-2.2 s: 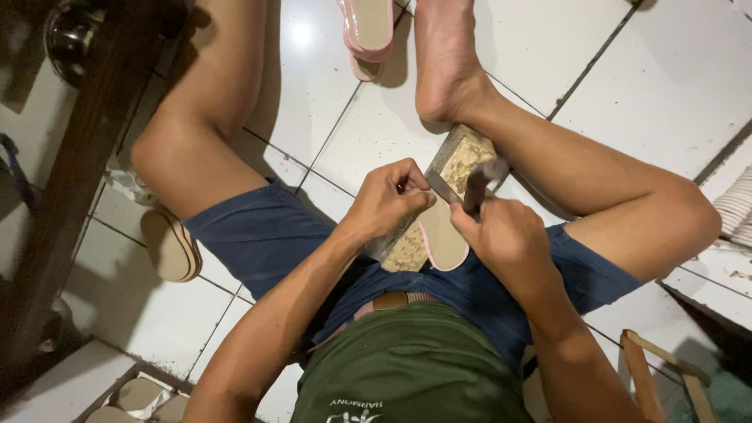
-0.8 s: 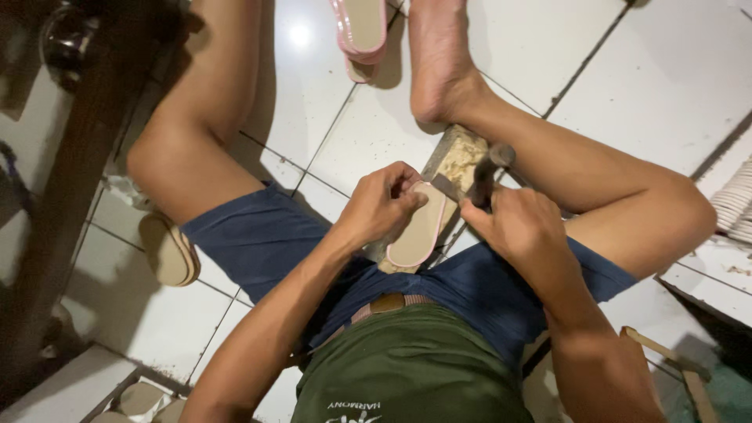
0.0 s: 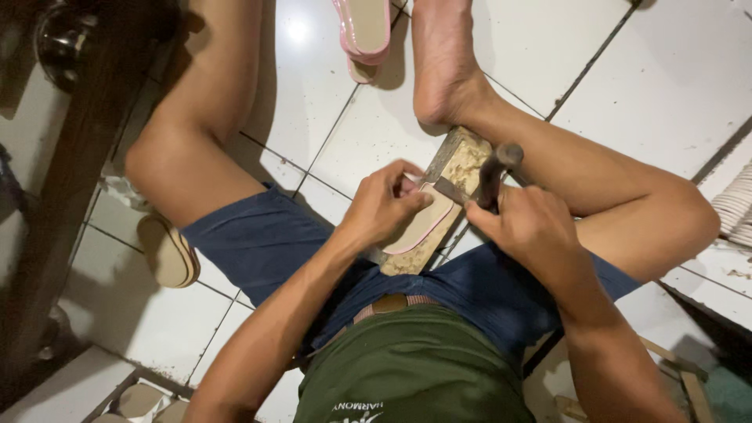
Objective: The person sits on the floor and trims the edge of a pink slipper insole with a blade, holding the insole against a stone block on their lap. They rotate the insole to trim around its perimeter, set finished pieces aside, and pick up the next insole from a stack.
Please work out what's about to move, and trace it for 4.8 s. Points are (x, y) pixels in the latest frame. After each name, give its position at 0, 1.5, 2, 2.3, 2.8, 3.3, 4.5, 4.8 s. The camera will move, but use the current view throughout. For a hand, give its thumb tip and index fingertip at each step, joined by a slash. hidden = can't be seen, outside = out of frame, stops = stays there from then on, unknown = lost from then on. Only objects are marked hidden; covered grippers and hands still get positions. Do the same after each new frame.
dark-handled cobbler's hammer: (489, 183) (533, 241) (501, 220) (488, 199) (495, 229) (491, 218) (487, 232) (448, 282)
pink insole with beige backing: (419, 220) (425, 216) (427, 217) (426, 219) (423, 223) (416, 190) (418, 235) (415, 233)
left hand: (431, 196)/(423, 184) (425, 222)/(433, 189) (426, 213)/(429, 190) (429, 212)/(429, 186) (417, 220)/(414, 193) (419, 193)/(404, 177) (429, 219)/(397, 228) (426, 218)/(395, 228)
right hand: (475, 209)/(477, 203) (506, 232)/(507, 200) (484, 229)/(487, 195) (473, 214)/(472, 184) (475, 240)/(475, 209) (476, 225)/(479, 191) (477, 246)/(473, 214) (451, 296)/(446, 252)

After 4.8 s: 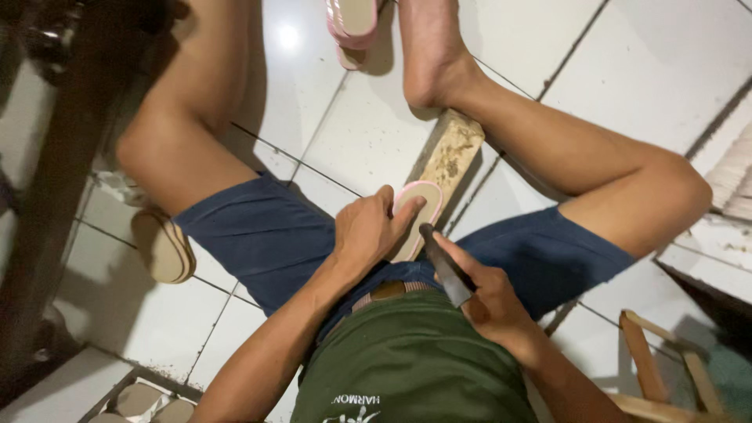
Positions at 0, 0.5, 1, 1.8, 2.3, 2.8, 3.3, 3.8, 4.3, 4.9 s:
dark-handled cobbler's hammer: (444, 266) (499, 208) (479, 213) (460, 206) (459, 202) (554, 198) (487, 198) (433, 102) (458, 148) (469, 175)
pink insole with beige backing: (410, 220) outside outside outside stops
pink insole with beige backing: (159, 247) (159, 247) (159, 247) (160, 237) (161, 230) (430, 175) (418, 187) (426, 192) (423, 195) (429, 197)
left hand: (420, 204)/(390, 216) (324, 24)/outside outside (116, 198)/(70, 192) (186, 228)/(116, 221) (444, 197)/(443, 146) (416, 182)/(428, 156) (425, 183)/(420, 171) (417, 189)/(408, 178) (428, 180)/(417, 172)
right hand: (448, 279)/(441, 237) (482, 219)/(485, 188) (480, 222)/(477, 179) (431, 213)/(430, 190) (431, 209)/(429, 186) (514, 186)/(505, 177) (457, 216)/(467, 211) (446, 153)/(472, 148) (448, 177)/(470, 175) (452, 193)/(471, 196)

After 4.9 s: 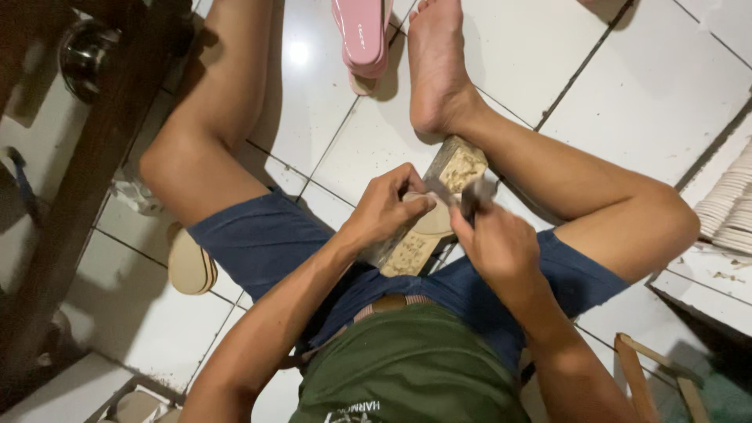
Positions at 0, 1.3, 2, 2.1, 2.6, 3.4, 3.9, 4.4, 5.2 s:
dark-handled cobbler's hammer: (471, 197) (472, 201) (472, 197) (479, 191) (481, 172) (480, 174) (477, 195) (484, 183) (483, 188)
pink insole with beige backing: (432, 217) (438, 227) (440, 234) (438, 234) (434, 231) (431, 229) (424, 228) (421, 227) (423, 221)
right hand: (454, 214)/(472, 218) (451, 220)/(481, 231) (453, 208)/(475, 212) (452, 216)/(473, 216) (459, 209)/(479, 216) (456, 197)/(485, 209) (459, 206)/(476, 211) (465, 205)/(492, 206) (464, 211)/(488, 216)

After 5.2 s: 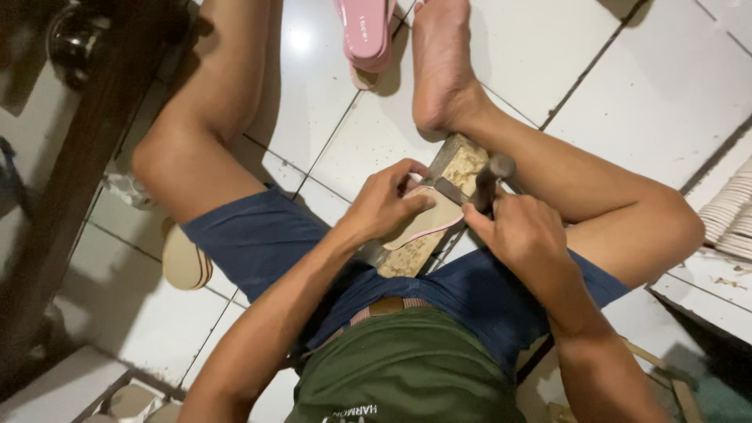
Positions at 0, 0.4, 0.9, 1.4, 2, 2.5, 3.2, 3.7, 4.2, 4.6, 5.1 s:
dark-handled cobbler's hammer: (485, 187) (482, 195) (484, 186) (484, 173) (475, 182) (471, 194) (483, 178) (479, 183) (472, 194) (475, 186) (476, 194)
pink insole with beige backing: (423, 219) (422, 216) (426, 212) (432, 211) (434, 213) (437, 217) (444, 230) (439, 235) (433, 238) (427, 237) (416, 233)
right hand: (465, 211)/(489, 215) (467, 215)/(486, 215) (468, 206)/(493, 190) (470, 192)/(491, 179) (459, 199)/(479, 206) (454, 211)/(474, 217) (454, 210)/(476, 216) (449, 212)/(468, 218) (451, 211)/(478, 223) (454, 208)/(480, 215) (454, 217)/(477, 222)

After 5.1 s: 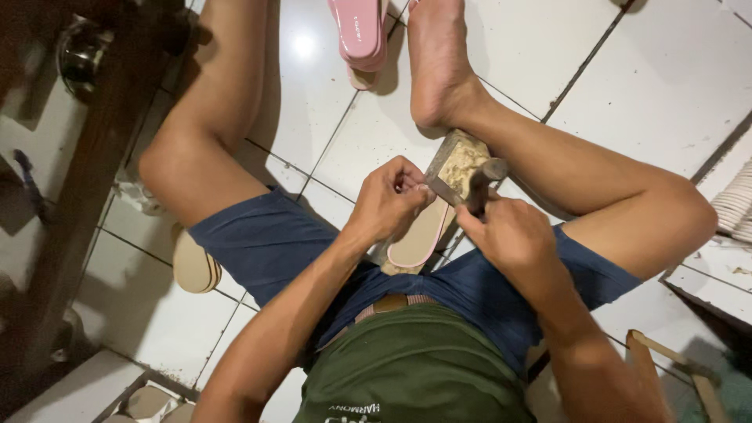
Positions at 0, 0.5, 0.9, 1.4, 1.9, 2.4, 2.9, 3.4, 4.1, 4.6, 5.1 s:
dark-handled cobbler's hammer: (478, 189) (486, 183) (482, 185) (483, 178) (482, 164) (527, 237) (529, 217) (490, 192) (494, 211) (492, 222) (488, 206)
pink insole with beige backing: (419, 230) (416, 224) (417, 223) (421, 216) (424, 212) (425, 213) (426, 214) (428, 215) (428, 221) (426, 221) (425, 192)
left hand: (432, 194)/(423, 184) (429, 195)/(422, 180) (432, 195)/(424, 186) (432, 197)/(422, 188) (426, 209)/(424, 193) (428, 216)/(436, 185) (428, 207)/(434, 184) (430, 207)/(427, 195) (424, 213)/(419, 191) (421, 213)/(417, 189) (419, 191)/(403, 189)
right hand: (457, 213)/(481, 218) (461, 211)/(482, 215) (460, 208)/(482, 211) (460, 206)/(484, 196) (468, 198)/(491, 197) (495, 225)/(507, 201) (510, 231)/(522, 190) (477, 205)/(468, 204) (479, 217)/(482, 185) (478, 232)/(476, 203) (472, 223)/(470, 194)

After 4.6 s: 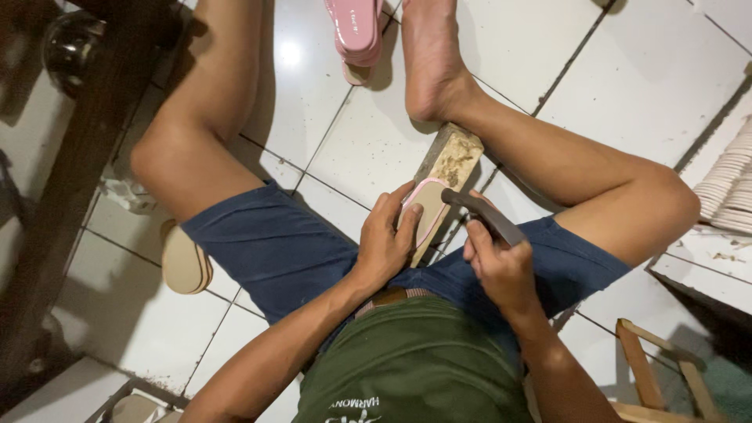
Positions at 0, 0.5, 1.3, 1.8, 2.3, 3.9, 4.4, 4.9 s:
dark-handled cobbler's hammer: (485, 215) (481, 200) (480, 208) (478, 234) (488, 216) (447, 221) (464, 213) (480, 211)
pink insole with beige backing: (421, 215) (419, 187) (412, 202) (416, 229) (412, 227) outside stops
left hand: (415, 208)/(411, 185) (412, 186)/(397, 185) (423, 208)/(402, 187) (427, 213)/(398, 217) (413, 226)/(398, 214) unknown
right hand: (472, 224)/(469, 197) (466, 216)/(463, 188) (466, 221)/(463, 194) (463, 243)/(457, 215) (476, 226)/(476, 196) (437, 231)/(432, 206) (445, 223)/(441, 205) (447, 218)/(445, 197)

